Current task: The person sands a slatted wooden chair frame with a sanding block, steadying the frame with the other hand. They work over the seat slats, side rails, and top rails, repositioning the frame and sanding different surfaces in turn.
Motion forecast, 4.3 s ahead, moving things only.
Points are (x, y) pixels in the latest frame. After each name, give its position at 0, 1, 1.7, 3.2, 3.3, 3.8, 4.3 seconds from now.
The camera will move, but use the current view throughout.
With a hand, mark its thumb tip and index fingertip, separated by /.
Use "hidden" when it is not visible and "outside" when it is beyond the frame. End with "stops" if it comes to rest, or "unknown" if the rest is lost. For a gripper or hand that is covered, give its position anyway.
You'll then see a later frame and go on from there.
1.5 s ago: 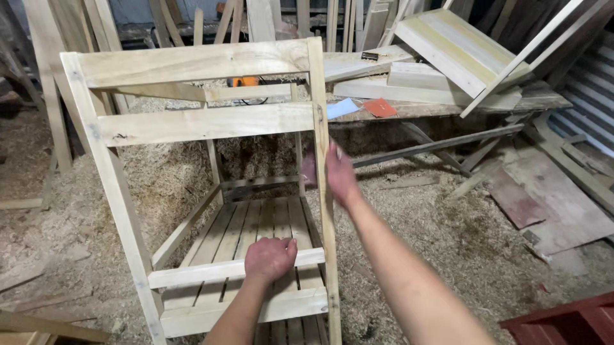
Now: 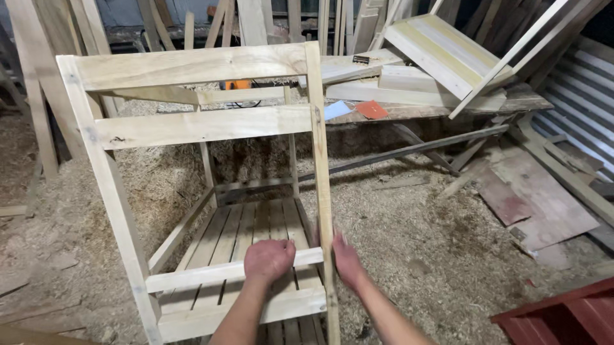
reddish sandpaper sheet: (324, 240) (339, 264) (332, 219) (327, 256) (329, 289) (328, 247) (324, 176)
right hand: (335, 222)/(318, 229) (339, 249)/(337, 242) (335, 208)/(332, 194) (330, 259)/(325, 229) (317, 280)/(326, 255) (320, 241)/(334, 210) (318, 191)/(332, 165)

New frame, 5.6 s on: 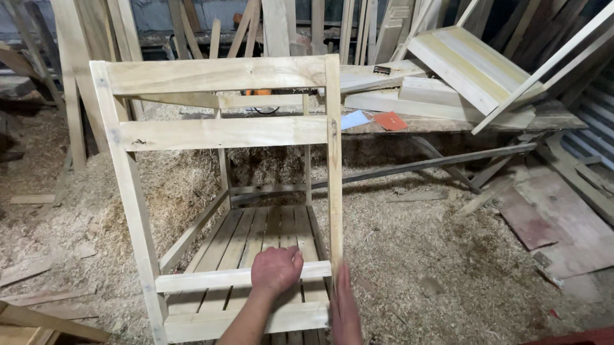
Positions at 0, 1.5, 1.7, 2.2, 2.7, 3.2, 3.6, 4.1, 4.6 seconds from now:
reddish sandpaper sheet: (339, 287) (341, 287) (340, 288) (343, 323) (350, 330) (319, 270) (319, 271) (321, 293) (329, 315)
slatted wooden chair frame: (237, 206) (236, 207) (236, 207) (236, 210) (237, 213) (244, 214) stops
left hand: (299, 255)/(295, 257) (297, 256)/(292, 257) (295, 255)/(291, 256) (303, 258)/(293, 243) (346, 319)/(347, 306) (346, 281)/(334, 256) (346, 283)/(329, 260) (346, 297)/(330, 270) (341, 296)/(338, 269)
right hand: (325, 283)/(333, 255) (329, 286)/(332, 259) (323, 287)/(332, 260) (340, 326)/(343, 300) (354, 309)/(351, 298) (340, 257)/(329, 269) (341, 250)/(328, 267) (335, 250)/(328, 266) (330, 233)/(326, 240)

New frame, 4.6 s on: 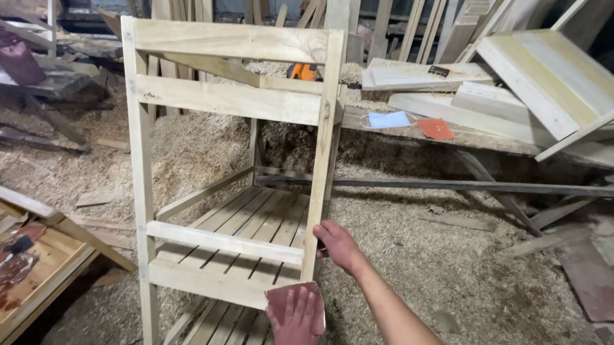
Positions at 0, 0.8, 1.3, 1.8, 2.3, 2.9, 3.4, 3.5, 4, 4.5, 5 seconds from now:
reddish sandpaper sheet: (296, 309) (294, 307) (313, 174) (312, 203) (317, 185) (329, 149) (318, 179) (311, 215) (309, 213) (309, 167) (316, 163)
slatted wooden chair frame: (233, 184) (232, 186) (230, 187) (229, 179) (226, 179) (229, 180) (228, 182) (228, 182) (224, 179) (217, 176) (217, 176)
left hand: (315, 294)/(317, 265) (316, 291)/(314, 263) (324, 193)/(321, 159) (324, 198)/(314, 168) (322, 173)/(307, 149) (333, 159)/(308, 144) (322, 184)/(312, 148) (321, 210)/(312, 177) (318, 205)/(312, 173) (318, 179)/(328, 168) (317, 182)/(332, 161)
right hand: (317, 226)/(314, 233) (324, 223)/(317, 231) (357, 201)/(326, 209) (346, 199)/(322, 210) (324, 223)/(320, 220) (319, 224)/(321, 220) (319, 235)/(313, 220) (319, 234)/(314, 217) (318, 222)/(318, 214) (312, 219)/(354, 196) (314, 221)/(353, 204)

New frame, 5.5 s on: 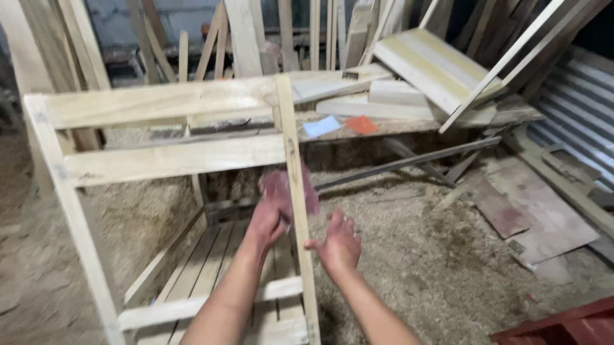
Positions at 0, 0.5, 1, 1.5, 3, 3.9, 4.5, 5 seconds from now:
reddish sandpaper sheet: (286, 192) (294, 220) (297, 240) (295, 244) (286, 183) (297, 184) (301, 217) (292, 202)
left hand: (292, 202)/(296, 203) (297, 225)/(308, 209) (307, 232)/(307, 218) (308, 259)/(296, 214) (295, 196)/(283, 178) (312, 196)/(290, 173) (316, 216)/(295, 191) (302, 212)/(300, 182)
right hand: (303, 244)/(332, 212) (306, 243)/(335, 210) (305, 244)/(335, 211) (307, 243)/(337, 215) (306, 241)/(324, 224) (315, 256)/(308, 251) (321, 259)/(305, 249) (317, 251)/(302, 243)

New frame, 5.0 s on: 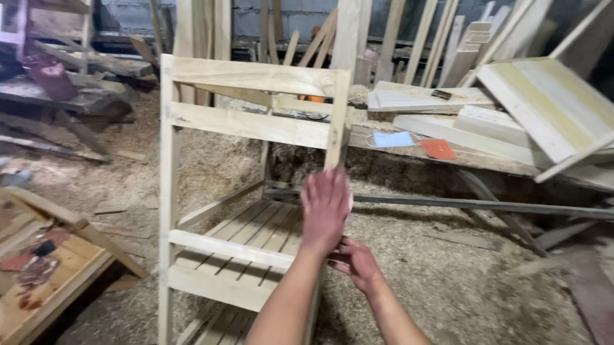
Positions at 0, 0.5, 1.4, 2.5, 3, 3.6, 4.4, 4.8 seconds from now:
reddish sandpaper sheet: (327, 194) (314, 171) (299, 269) (320, 244) (305, 297) (299, 296) (311, 224) (311, 245)
left hand: (334, 206)/(340, 177) (320, 190)/(331, 160) (314, 275)/(324, 245) (336, 254)/(342, 236) (317, 311)/(325, 281) (306, 319)/(305, 278) (326, 242)/(327, 212) (325, 257)/(329, 226)
right hand: (340, 250)/(329, 237) (351, 245)/(340, 237) (339, 242)/(330, 233) (343, 270)/(337, 262) (338, 251)/(330, 242) (335, 250)/(324, 249) (346, 270)/(334, 258) (345, 264)/(336, 251)

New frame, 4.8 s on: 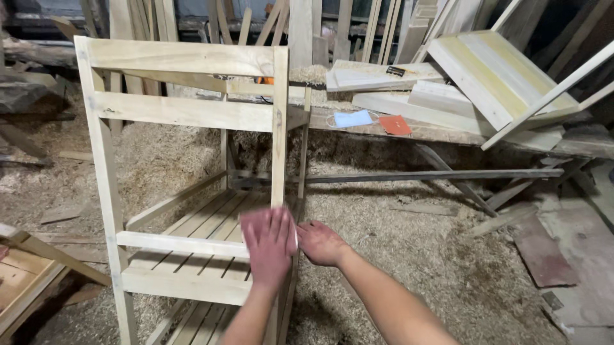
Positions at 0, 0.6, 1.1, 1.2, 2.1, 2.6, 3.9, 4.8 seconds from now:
reddish sandpaper sheet: (269, 231) (264, 192) (267, 155) (268, 172) (273, 142) (285, 231) (329, 147) (303, 119)
slatted wooden chair frame: (196, 192) (195, 189) (195, 190) (195, 189) (195, 190) (186, 191) (180, 155) (178, 154)
left hand: (284, 241)/(285, 210) (286, 206)/(279, 180) (285, 172)/(282, 144) (284, 183)/(283, 153) (296, 158)/(288, 124) (285, 218)/(289, 209) (263, 130)/(265, 100) (261, 128)/(256, 103)
right hand: (305, 245)/(296, 234) (295, 192)/(284, 186) (301, 174)/(282, 179) (304, 173)/(283, 178) (325, 177)/(301, 183) (314, 231)/(309, 196) (323, 151)/(317, 150) (295, 117)/(299, 114)

